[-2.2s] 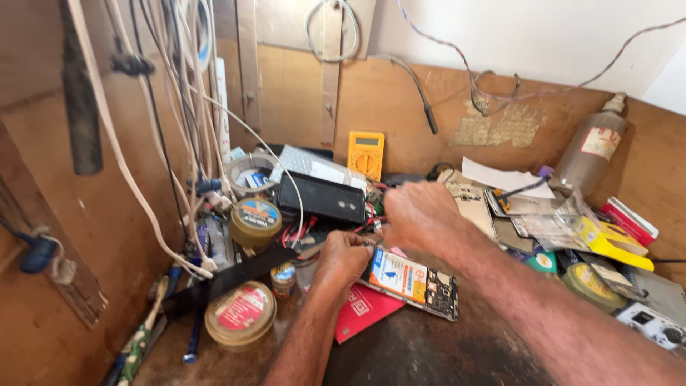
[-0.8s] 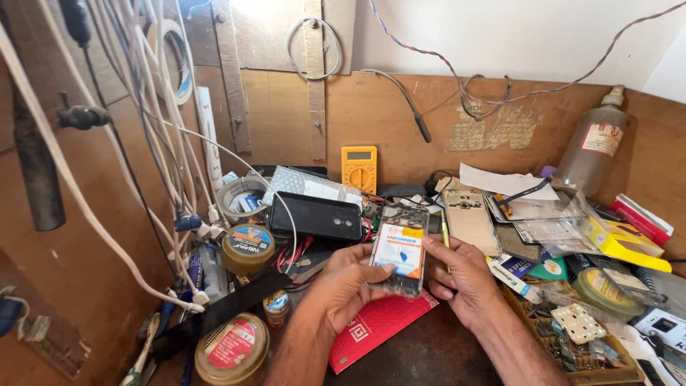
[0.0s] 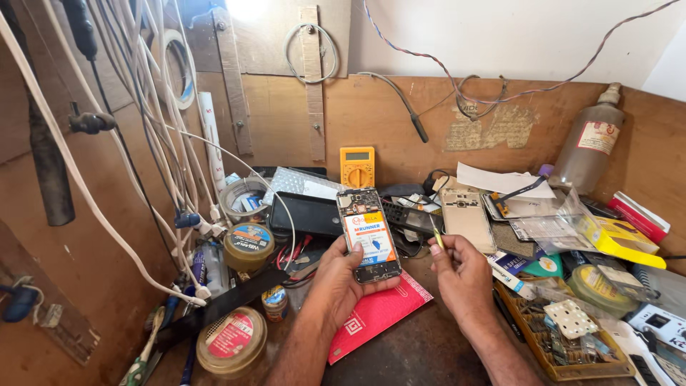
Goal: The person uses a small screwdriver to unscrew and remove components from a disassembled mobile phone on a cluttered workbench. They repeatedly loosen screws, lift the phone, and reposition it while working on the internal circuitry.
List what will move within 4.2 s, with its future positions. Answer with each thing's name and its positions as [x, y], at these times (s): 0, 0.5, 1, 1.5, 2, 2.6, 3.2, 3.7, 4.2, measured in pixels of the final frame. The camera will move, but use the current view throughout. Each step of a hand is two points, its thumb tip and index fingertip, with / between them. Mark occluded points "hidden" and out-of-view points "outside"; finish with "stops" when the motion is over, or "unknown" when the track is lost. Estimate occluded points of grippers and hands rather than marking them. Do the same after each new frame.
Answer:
small yellow screwdriver: [438, 238] [449, 255] [438, 262] [438, 254] [431, 250] [430, 249] [419, 256] [414, 259] [411, 258]
right hand: [435, 246]/[433, 246] [439, 267]/[442, 267] [426, 274]/[430, 273] [434, 262]/[441, 268] [420, 256]/[422, 261] [414, 255]/[417, 258] [405, 262]/[407, 264] [400, 265]/[403, 266] [399, 265]/[402, 264]

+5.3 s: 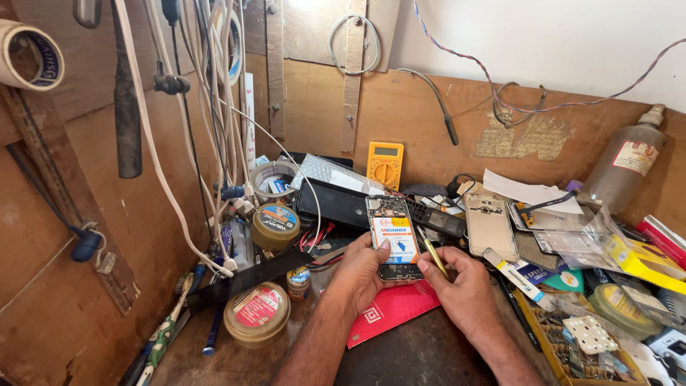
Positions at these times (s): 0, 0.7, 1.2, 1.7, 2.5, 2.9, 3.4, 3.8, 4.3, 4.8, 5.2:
small yellow screwdriver: [435, 256] [430, 256] [452, 263] [460, 262] [500, 250] [503, 246] [486, 258] [497, 258] [527, 240] [546, 253] [564, 250]
right hand: [421, 265]/[420, 264] [422, 264]/[425, 267] [445, 278]/[450, 274] [445, 274]/[451, 271] [482, 251]/[480, 255] [489, 241]/[486, 251] [474, 262]/[472, 262] [496, 275]/[483, 269] [531, 248]/[518, 245] [539, 260]/[544, 231] [544, 249]/[529, 265]

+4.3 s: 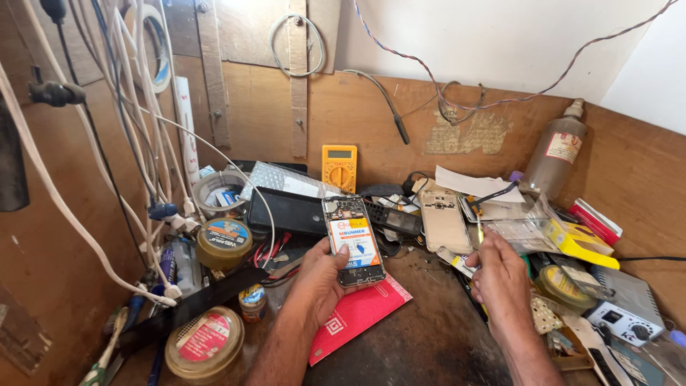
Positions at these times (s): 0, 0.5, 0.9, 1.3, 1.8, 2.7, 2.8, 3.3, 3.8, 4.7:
small yellow screwdriver: [480, 234] [498, 247] [514, 242] [449, 258] [425, 253] [431, 250] [441, 248] [437, 252] [414, 247] [403, 246]
gold phone back cover: [444, 221] [444, 221] [444, 221] [444, 221] [437, 214] [432, 209] stops
right hand: [485, 241]/[473, 240] [492, 254]/[495, 226] [496, 243]/[484, 258] [442, 267]/[437, 260] [429, 266]/[423, 254] [425, 260]/[412, 251] [434, 260]/[422, 253] [430, 261]/[423, 252] [401, 260]/[405, 259] [383, 254]/[382, 262]

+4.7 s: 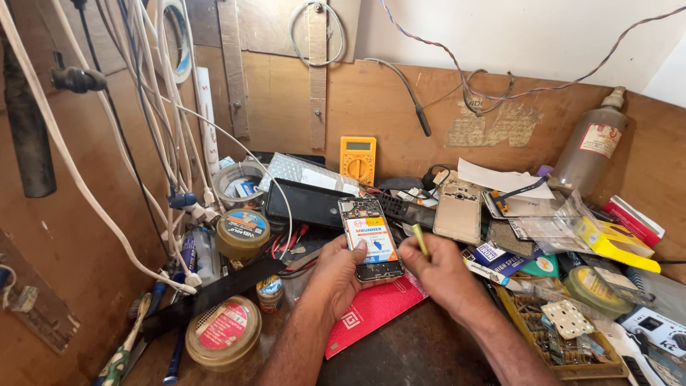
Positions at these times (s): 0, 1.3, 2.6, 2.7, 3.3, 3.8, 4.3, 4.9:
small yellow screwdriver: [421, 241] [408, 246] [438, 224] [441, 223] [431, 231] stops
left hand: [364, 240]/[375, 231] [363, 241]/[374, 232] [375, 261]/[365, 227] [372, 258]/[365, 227] [371, 261]/[363, 229] [375, 253]/[365, 228] [372, 254]/[365, 228] [373, 258]/[365, 228]
right hand: [401, 250]/[399, 257] [391, 256]/[387, 256] [428, 228]/[433, 215] [429, 228]/[439, 214] [423, 236]/[445, 200] [420, 239]/[441, 200] stops

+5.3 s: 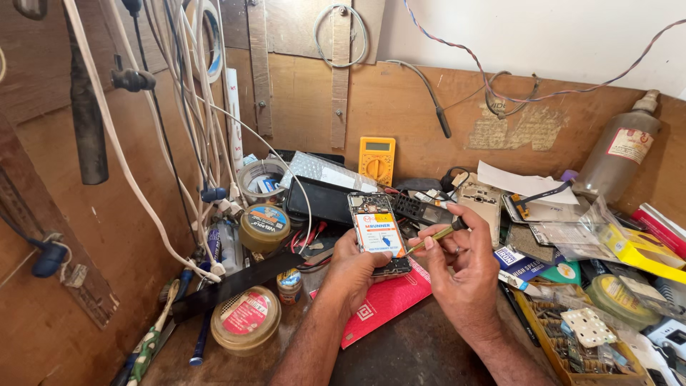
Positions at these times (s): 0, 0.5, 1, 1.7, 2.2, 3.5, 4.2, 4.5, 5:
small yellow screwdriver: [437, 236] [435, 237] [433, 237] [420, 240] [414, 240] [420, 242] [413, 251] stops
right hand: [429, 241]/[449, 205] [426, 243]/[446, 206] [425, 244]/[444, 207] [420, 244]/[432, 229] [414, 244]/[432, 229] [412, 240]/[430, 230] [412, 247]/[433, 236] [415, 246]/[436, 240] [414, 251]/[435, 243]

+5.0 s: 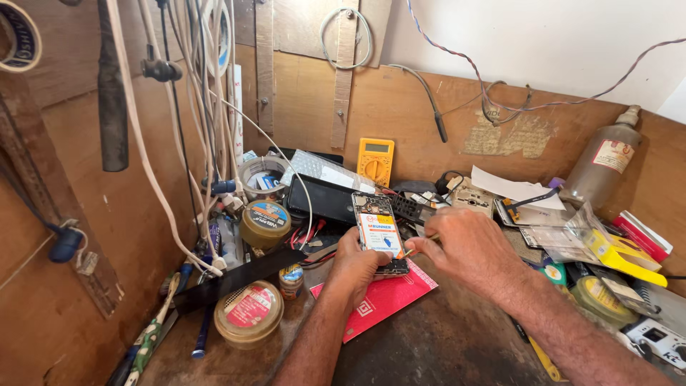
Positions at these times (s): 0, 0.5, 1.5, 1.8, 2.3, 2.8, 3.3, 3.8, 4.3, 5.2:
opened smartphone with exposed battery: [379, 235] [380, 232] [379, 234] [382, 233] [388, 231] [389, 229] [389, 231] [387, 233] [386, 233] [398, 236]
small yellow screwdriver: [413, 251] [425, 240] [447, 230] [474, 252] [460, 265] stops
left hand: [388, 255]/[381, 229] [390, 254]/[385, 227] [388, 253]/[382, 226] [387, 245]/[389, 229] [397, 255]/[392, 226] [382, 227]/[392, 223] [395, 260]/[394, 228] [395, 261]/[393, 230] [384, 233]/[389, 227] [392, 239]/[395, 225]
right hand: [414, 249]/[435, 242] [415, 252]/[428, 236] [424, 229]/[438, 233] [464, 244]/[467, 241] [451, 262]/[454, 257] [449, 264]/[453, 259] [449, 265]/[453, 260] [448, 266]/[452, 261] [451, 265]/[455, 260] [444, 266]/[450, 265]

